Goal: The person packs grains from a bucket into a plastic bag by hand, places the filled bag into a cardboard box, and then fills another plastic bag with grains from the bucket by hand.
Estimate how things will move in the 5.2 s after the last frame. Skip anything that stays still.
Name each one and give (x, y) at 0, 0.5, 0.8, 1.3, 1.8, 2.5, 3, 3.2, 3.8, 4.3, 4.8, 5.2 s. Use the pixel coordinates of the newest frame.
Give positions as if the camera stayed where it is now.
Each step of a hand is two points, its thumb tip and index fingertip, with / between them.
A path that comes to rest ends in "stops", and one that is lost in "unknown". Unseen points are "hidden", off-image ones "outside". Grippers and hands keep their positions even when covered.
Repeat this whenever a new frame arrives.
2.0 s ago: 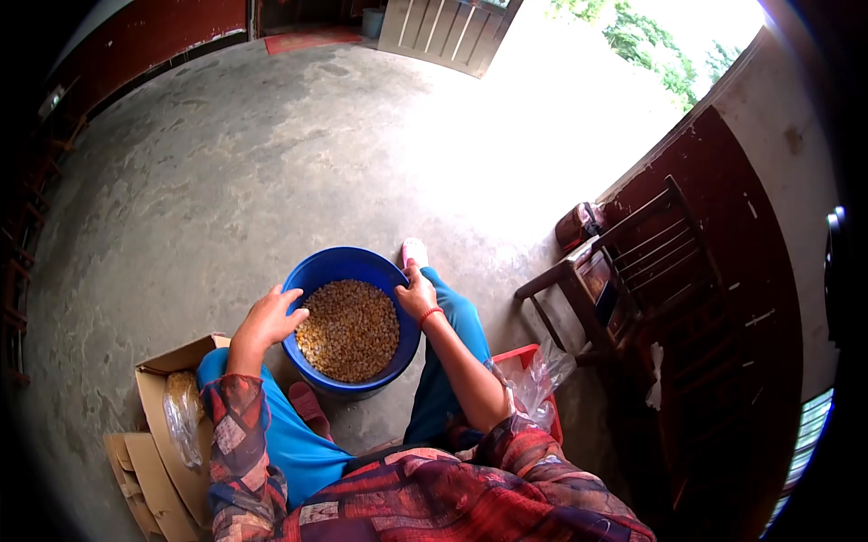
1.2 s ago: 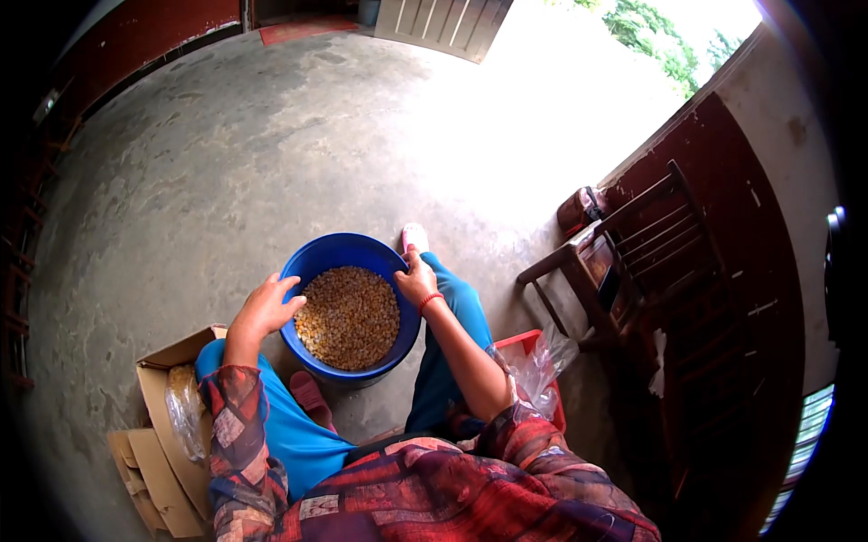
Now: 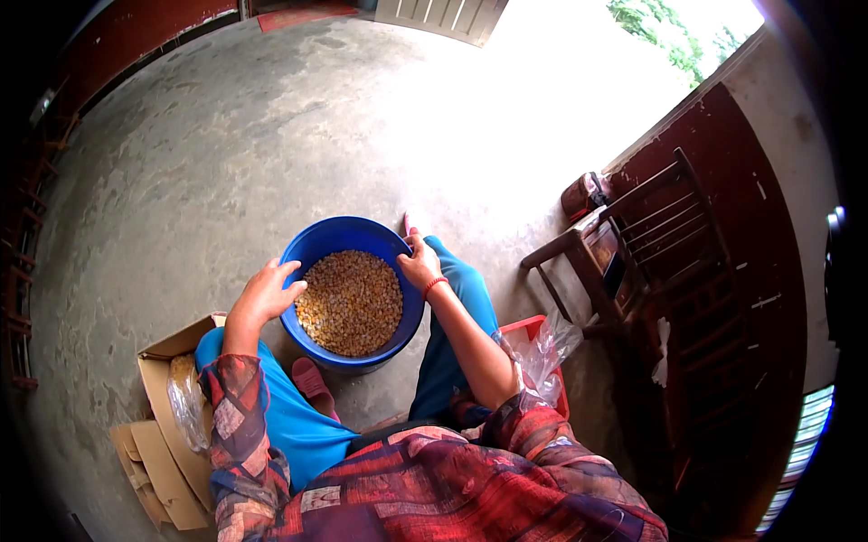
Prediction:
clear plastic bag: hidden hidden hidden hidden hidden hidden hidden hidden hidden (507, 378) (541, 372) (545, 362)
right hand: (401, 255)/(405, 243) (402, 256)/(405, 244) (403, 256)/(406, 244) (411, 293)/(416, 264) (502, 361)/(505, 345) (499, 403)/(498, 401) (488, 385)/(491, 375) (491, 392)/(495, 386) (497, 385)/(495, 374) (508, 373)/(511, 367) (559, 358)/(554, 352) (565, 341)/(560, 333)

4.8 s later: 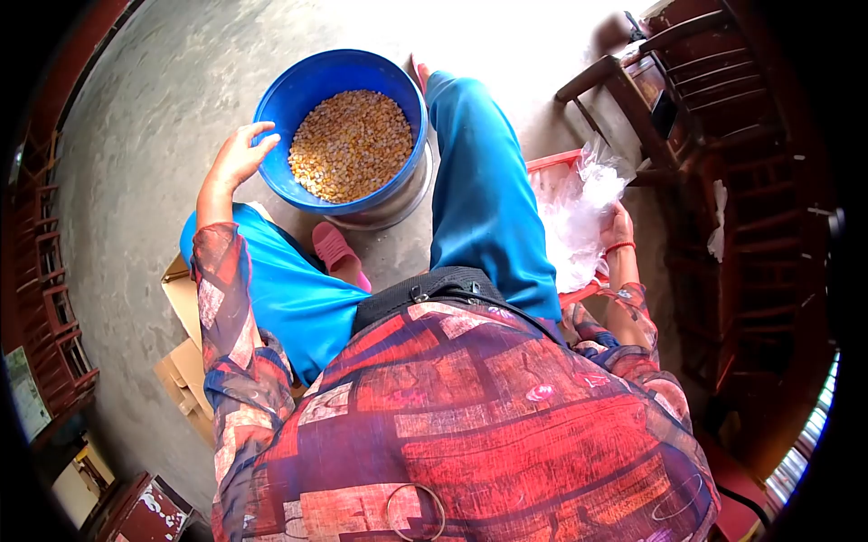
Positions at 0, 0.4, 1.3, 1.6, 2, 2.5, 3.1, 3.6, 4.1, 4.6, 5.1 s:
clear plastic bag: (586, 214) (590, 201) (278, 123) (263, 126) (289, 121) (320, 105) (307, 107) (326, 102) (308, 104) (306, 89) (331, 90)
right hand: (607, 200)/(600, 192) (613, 178)/(605, 168) (296, 82)/(295, 79) (357, 54)/(350, 52) (321, 68)/(314, 65) (314, 64)/(311, 68) (335, 52)/(333, 51) (358, 27)/(349, 34) (345, 42)/(343, 51) (373, 18)/(351, 29) (349, 42)/(342, 51)

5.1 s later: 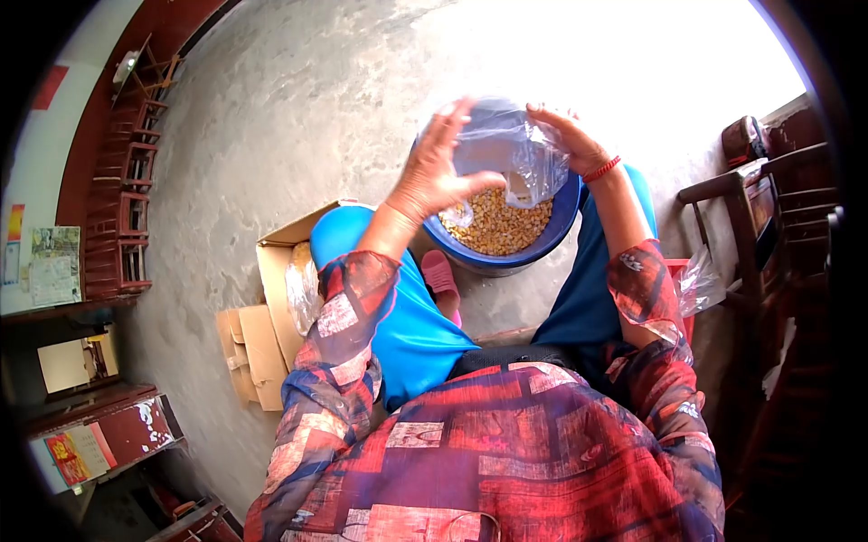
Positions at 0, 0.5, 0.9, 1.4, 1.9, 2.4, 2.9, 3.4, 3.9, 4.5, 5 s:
clear plastic bag: (505, 146) (496, 183) (489, 172) (509, 185) (490, 181) (501, 180) (495, 200) (485, 191) (484, 191) (478, 192) (483, 206)
left hand: (496, 174)/(473, 97) (465, 148)/(476, 140) (439, 151)/(455, 153) (475, 161)/(474, 156) (439, 142)/(444, 143) (467, 172)/(467, 167) (454, 161)/(456, 170) (425, 140)/(432, 151) (453, 167)/(455, 171) (429, 146)/(436, 159) (446, 153)/(451, 163)
right hand: (535, 107)/(523, 110) (514, 146)/(498, 132) (513, 157)/(515, 162) (531, 154)/(521, 149) (513, 181)/(499, 151) (537, 140)/(527, 140) (508, 177)/(490, 166) (506, 201)/(512, 199) (512, 161)/(501, 149) (513, 176)/(500, 162) (511, 171)/(504, 166)

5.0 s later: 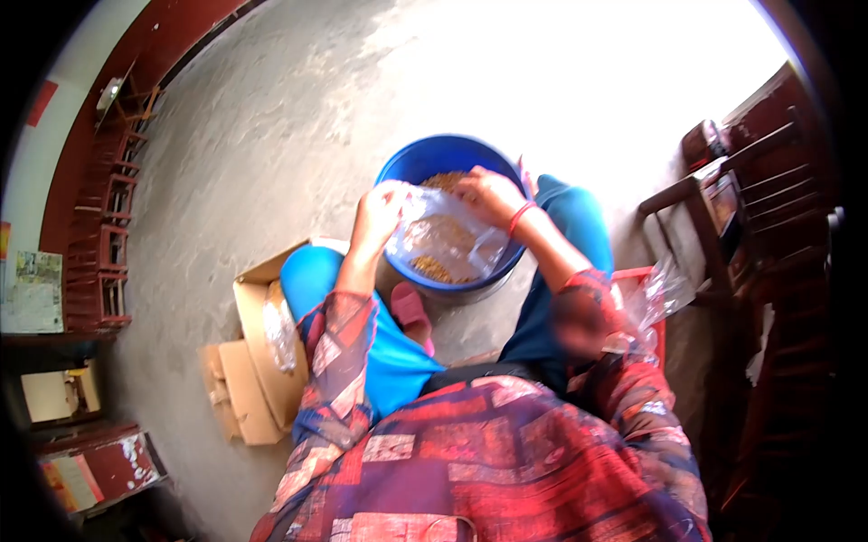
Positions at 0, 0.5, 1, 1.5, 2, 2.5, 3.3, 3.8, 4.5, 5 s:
clear plastic bag: (442, 234) (443, 234) (446, 236) (446, 244) (445, 242) (445, 243) (450, 254) (465, 250) (457, 258) (448, 249)
left hand: (405, 187)/(410, 197) (389, 182)/(403, 187) (425, 197)/(422, 196) (415, 192)/(417, 209) (414, 195)/(415, 207) (418, 201)/(416, 203) (433, 226)/(430, 227) (449, 253)/(441, 256) (448, 240)/(441, 241) (409, 196)/(413, 204)
right hand: (466, 200)/(460, 196) (458, 212)/(456, 208) (453, 217)/(451, 205) (462, 216)/(456, 209) (464, 220)/(459, 216) (462, 218)/(454, 214) (459, 231)/(456, 225) (440, 207)/(440, 206) (462, 233)/(463, 229) (431, 211)/(427, 214)

